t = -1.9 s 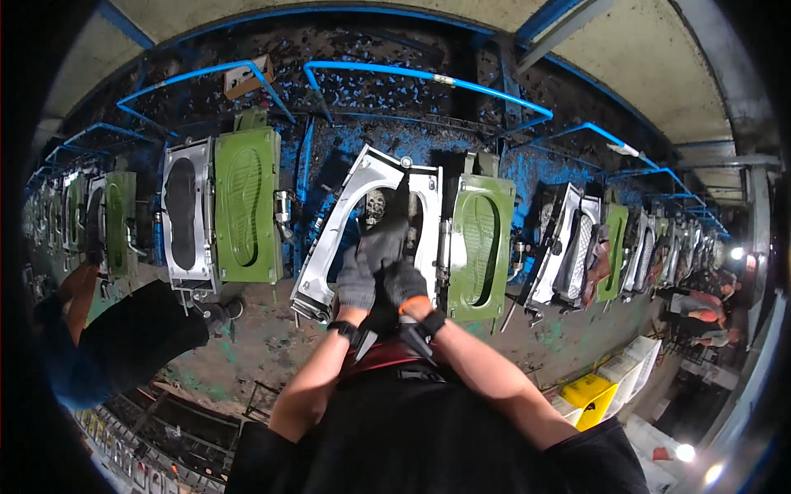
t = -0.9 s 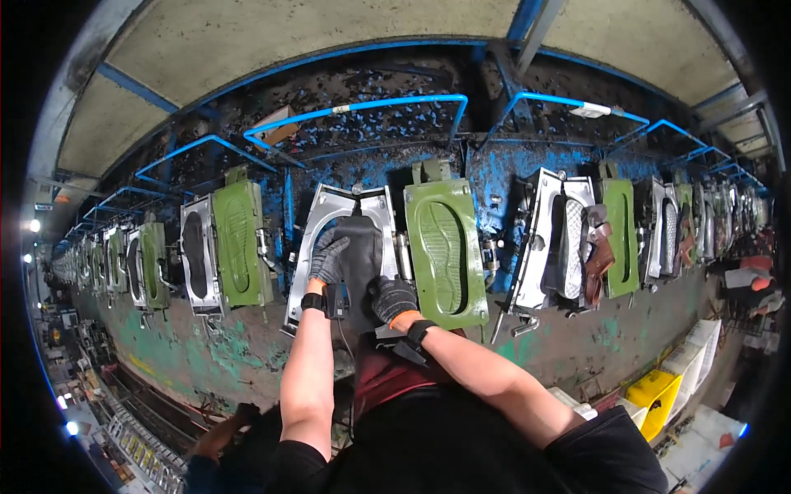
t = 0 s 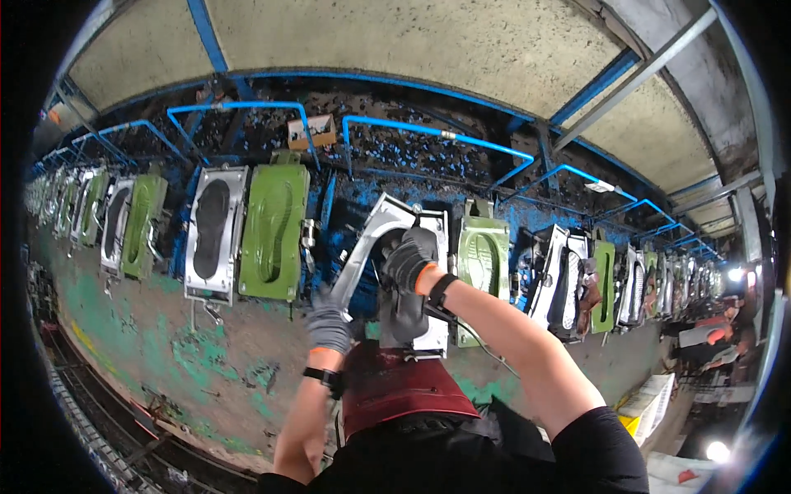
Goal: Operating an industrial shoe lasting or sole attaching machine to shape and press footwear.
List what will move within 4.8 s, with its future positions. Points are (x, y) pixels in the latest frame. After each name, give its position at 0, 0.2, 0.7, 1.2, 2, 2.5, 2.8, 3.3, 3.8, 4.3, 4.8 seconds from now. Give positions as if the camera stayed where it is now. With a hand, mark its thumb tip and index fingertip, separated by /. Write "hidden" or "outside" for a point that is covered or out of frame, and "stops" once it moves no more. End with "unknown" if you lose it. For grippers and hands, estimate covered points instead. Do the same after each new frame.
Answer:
black shoe upper: (412, 284) (419, 286) (422, 277) (414, 277) (424, 274) (426, 278) (426, 280) (424, 277) (428, 282) (434, 281) (436, 273)
silver hinged mold frame: (386, 272) (393, 274) (416, 276) (416, 280) (424, 280) (430, 282) (430, 282) (425, 281) (431, 284) (426, 284) (435, 274)
left hand: (360, 315)/(333, 286) (364, 336)/(340, 304) (388, 340)/(387, 312) (391, 328)/(395, 314) (445, 289)/(440, 250) (434, 285)/(433, 255) (437, 283)/(436, 255) (444, 287)/(442, 255) (448, 295)/(438, 257) (450, 284)/(441, 254) (365, 289)/(367, 284)
right hand: (401, 275)/(394, 266) (409, 291)/(398, 270) (417, 341)/(420, 304) (394, 357)/(413, 319) (414, 357)/(425, 326) (402, 367)/(419, 328) (401, 374)/(408, 335) (414, 365)/(430, 331) (402, 381)/(413, 367) (414, 381)/(407, 365) (418, 388)/(412, 366)

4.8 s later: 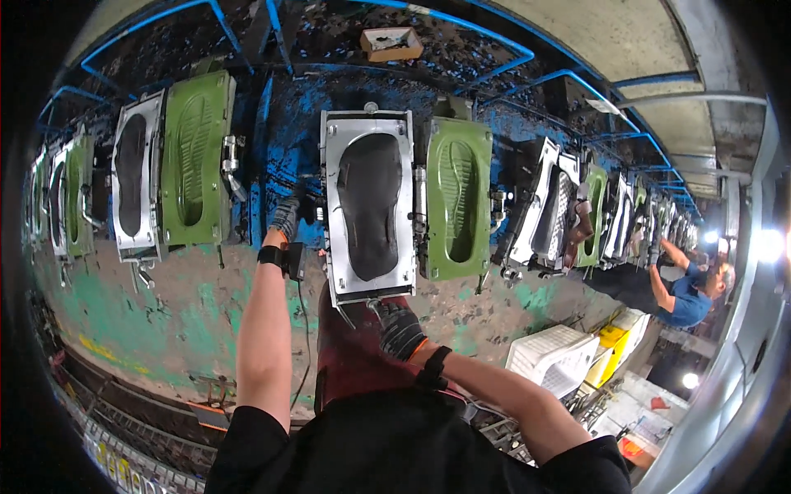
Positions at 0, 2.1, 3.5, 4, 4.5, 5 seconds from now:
black shoe upper with brown lining: (578, 231) (494, 200) (537, 194) (537, 205) (561, 204) (545, 197)
silver hinged mold frame: (546, 207) (514, 184) (500, 196) (521, 204) (540, 201) (532, 198)
left hand: (298, 211)/(301, 204) (509, 246)/(503, 230) (507, 197)/(499, 185) (524, 244)/(503, 226) (528, 267)/(506, 242) (524, 222)/(520, 220)
right hand: (375, 329)/(364, 303) (470, 235)/(463, 230) (539, 220)/(537, 214) (513, 202)/(505, 197) (540, 216)/(536, 192) (528, 221)/(521, 219)

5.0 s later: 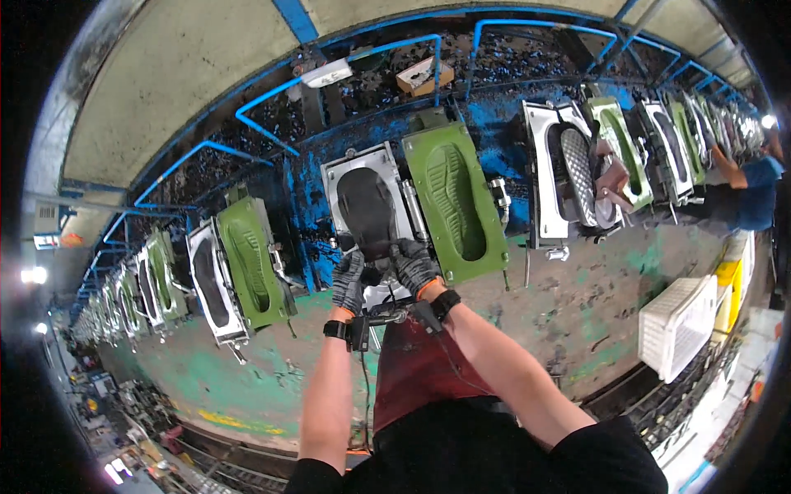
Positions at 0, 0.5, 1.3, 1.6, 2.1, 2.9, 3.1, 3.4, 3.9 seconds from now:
black shoe upper with brown lining: (367, 217) (388, 222) stops
black shoe upper with brown lining: (611, 183) (611, 183) (611, 183) (611, 183) (611, 183) (628, 182) (611, 183) (635, 149) (563, 163)
silver hinged mold frame: (370, 222) (390, 225) (392, 223) (396, 227) (394, 219) stops
left hand: (356, 253)/(360, 251) (378, 252)/(378, 258) (423, 214)/(400, 177) (406, 200)/(393, 183) (369, 256)/(369, 251) (624, 227)/(638, 212) (627, 215)/(627, 209) (576, 142)/(572, 138) (582, 227)/(571, 218)
right hand: (390, 247)/(389, 247) (418, 286)/(411, 267) (413, 337)/(420, 312) (433, 315)/(420, 305) (433, 327)/(421, 315) (611, 246)/(611, 247) (614, 226)/(617, 225) (639, 177)/(642, 184) (562, 195)/(553, 192)

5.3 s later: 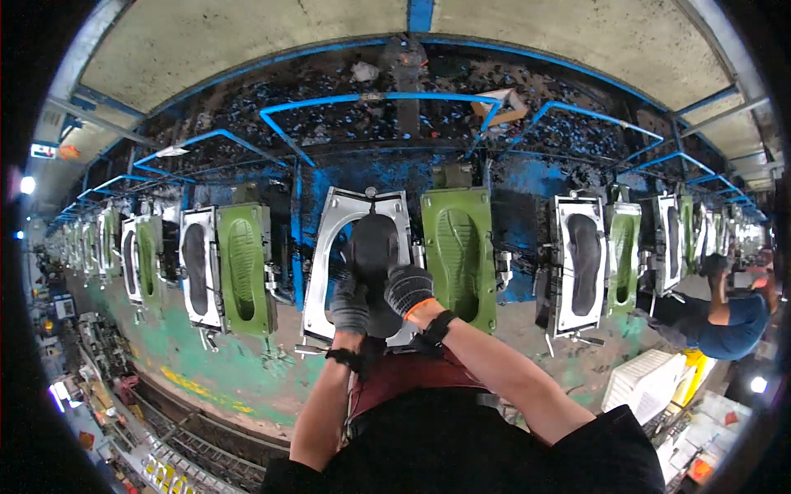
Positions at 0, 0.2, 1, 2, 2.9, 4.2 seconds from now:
black shoe upper with brown lining: (374, 269) (380, 262) (390, 267) (370, 264) (385, 266) (401, 266)
silver hinged mold frame: (363, 266) (364, 261) (385, 266) (370, 262) (387, 262) (401, 266)
left hand: (356, 284)/(349, 267) (377, 298)/(369, 275) (368, 352)/(340, 314) (373, 335)/(367, 311) (412, 262)/(398, 225) (340, 239)/(356, 235)
right hand: (382, 282)/(381, 273) (360, 268)/(352, 258) (377, 283)/(375, 260) (386, 335)/(381, 306) (375, 361)/(395, 319) (410, 370)/(404, 352)

